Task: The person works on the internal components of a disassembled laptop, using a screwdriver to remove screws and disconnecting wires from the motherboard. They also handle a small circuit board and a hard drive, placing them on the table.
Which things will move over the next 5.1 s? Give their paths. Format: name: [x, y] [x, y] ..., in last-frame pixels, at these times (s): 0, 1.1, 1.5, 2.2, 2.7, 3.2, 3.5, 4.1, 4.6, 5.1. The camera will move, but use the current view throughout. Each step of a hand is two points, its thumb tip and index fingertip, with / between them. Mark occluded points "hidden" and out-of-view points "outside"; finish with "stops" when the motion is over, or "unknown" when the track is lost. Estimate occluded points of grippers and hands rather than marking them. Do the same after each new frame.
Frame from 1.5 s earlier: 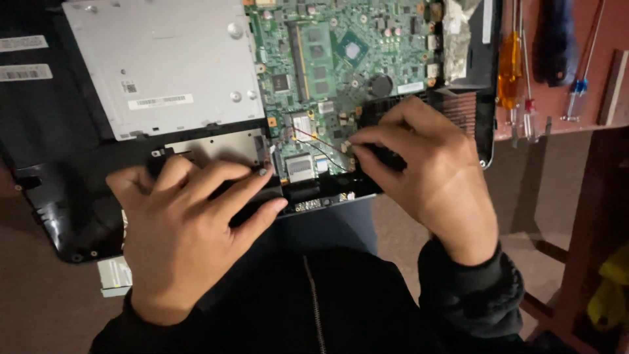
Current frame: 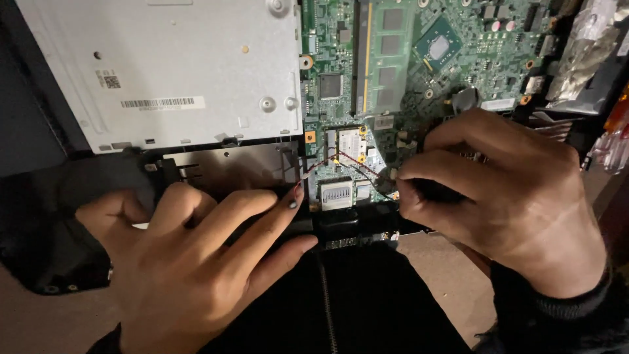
short black cable with white plug: hidden hidden hidden [421, 144] [401, 144] [399, 140] [399, 141] [400, 134] [398, 145] [402, 146]
left hand: [312, 235]/[283, 204] [314, 229]/[288, 201] [313, 230]/[288, 201] [301, 246]/[290, 194] [310, 236]/[285, 205] [310, 229]/[284, 206] [306, 229]/[281, 206] [302, 231]/[279, 203] [274, 229]/[261, 203] [297, 235]/[270, 202]
right hand: [400, 178]/[404, 171] [396, 163]/[407, 172] [396, 169]/[409, 170] [425, 152]/[436, 131] [401, 146]/[411, 136] [396, 137]/[419, 132] [415, 156]/[416, 128] [412, 144]/[423, 139] [409, 160]/[411, 139] [419, 158]/[409, 140]

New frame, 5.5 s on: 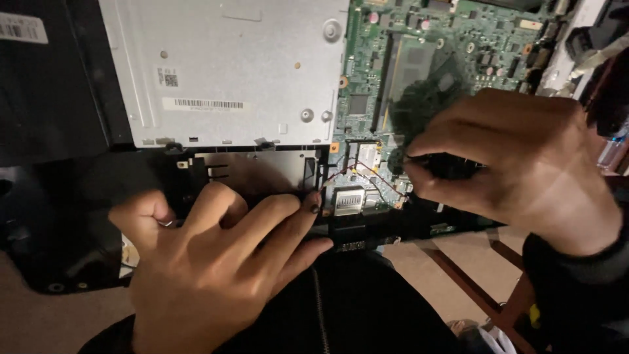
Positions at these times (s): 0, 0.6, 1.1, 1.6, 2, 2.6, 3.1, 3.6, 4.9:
thin red-and-black wire with white plug: [371, 172] [371, 172] [371, 172] [371, 172] [371, 172] [387, 198] [442, 251] stops
short black cable with white plug: [407, 159] [399, 159] [392, 151] [412, 167] [427, 174] stops
left hand: [317, 231]/[297, 201] [324, 235]/[309, 202] [332, 236]/[316, 204] [330, 237]/[315, 207] [335, 229]/[315, 209] [330, 227]/[308, 198] [325, 226]/[305, 187] [318, 225]/[295, 187] [287, 211]/[275, 177]
right hand: [410, 155]/[420, 151] [413, 158]/[422, 155] [409, 159]/[423, 157] [423, 191]/[431, 183] [458, 185]/[466, 155] [406, 193]/[426, 200] [472, 234]/[479, 207] [509, 282]/[497, 250] [619, 185]/[620, 182]

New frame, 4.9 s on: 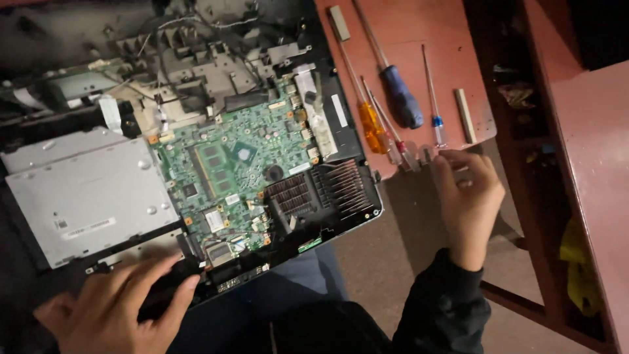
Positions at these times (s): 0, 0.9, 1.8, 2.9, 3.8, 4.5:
red-and-clear handled screwdriver: [397, 140] [440, 161] [187, 224] [206, 204] [237, 196] [215, 201]
left hand: [191, 278]/[171, 256] [175, 284]/[162, 269] [188, 236]/[185, 230] [206, 213]/[203, 211] [202, 206]/[202, 219] [222, 206]/[196, 206]
right hand: [443, 158]/[443, 155] [452, 183]/[457, 179] [163, 243]/[167, 211] [193, 215]/[199, 188] [230, 212]/[237, 204] [216, 209]/[214, 197]

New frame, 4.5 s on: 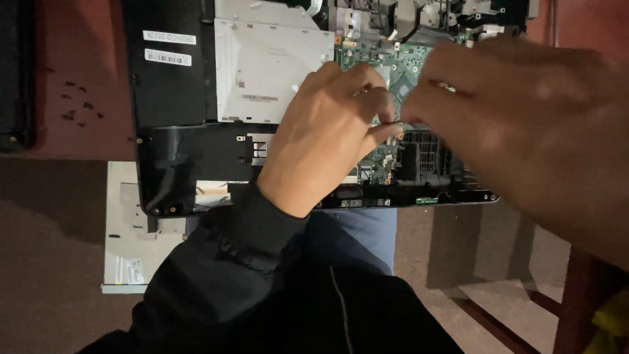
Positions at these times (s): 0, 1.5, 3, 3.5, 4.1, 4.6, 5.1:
red-and-clear handled screwdriver: [411, 121] [400, 122] [509, 130] [413, 123] [396, 105] [414, 157] [410, 204]
small wireless circuit card: [353, 146] [353, 146] [353, 146] [353, 146] [353, 148] [331, 190] [259, 191]
left hand: [401, 131]/[376, 121] [360, 133]/[357, 121] [270, 130]/[264, 127] [318, 177]/[309, 162] [319, 182]/[309, 176] [327, 196]/[331, 193] [234, 189]/[238, 184]
right hand: [434, 125]/[435, 113] [466, 130]/[443, 132] [544, 138]/[519, 110] [398, 157]/[417, 151] [364, 145]/[390, 150] [345, 192]/[395, 199] [335, 207]/[406, 227]

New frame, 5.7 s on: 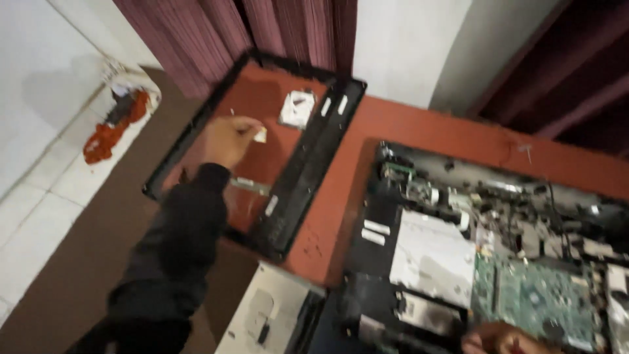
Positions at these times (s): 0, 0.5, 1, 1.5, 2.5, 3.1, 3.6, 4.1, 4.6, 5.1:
left hand: [260, 127]/[259, 127] [262, 129]/[262, 126] [260, 124]/[261, 120] [447, 256]/[448, 248] [531, 323]/[537, 314] [479, 254]/[480, 247] [473, 260]/[477, 236] [472, 253]/[472, 235] [472, 249]/[467, 235] [472, 247]/[467, 235]

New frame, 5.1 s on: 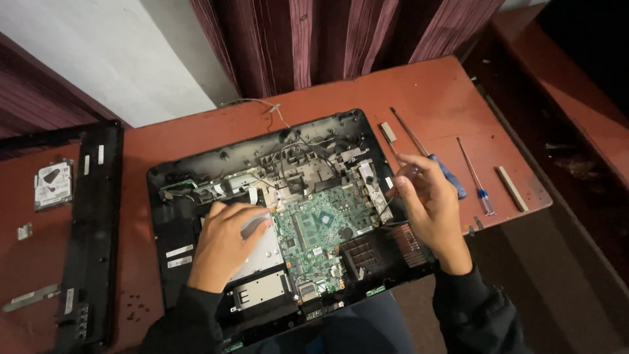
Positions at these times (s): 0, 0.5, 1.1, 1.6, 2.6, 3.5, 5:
red-and-clear handled screwdriver: [399, 182] [396, 186] [394, 186] [365, 173] [364, 138] [399, 189] [379, 208]
left hand: [267, 223]/[266, 212] [266, 223]/[266, 212] [265, 222]/[266, 212] [267, 225]/[267, 212] [271, 228]/[271, 208] [273, 227]/[273, 211] [279, 258]/[271, 209]
right hand: [400, 180]/[399, 159] [396, 180]/[402, 160] [394, 182]/[397, 163] [367, 182]/[356, 162] [355, 149]/[352, 146] [390, 198]/[386, 189] [379, 219]/[375, 205]

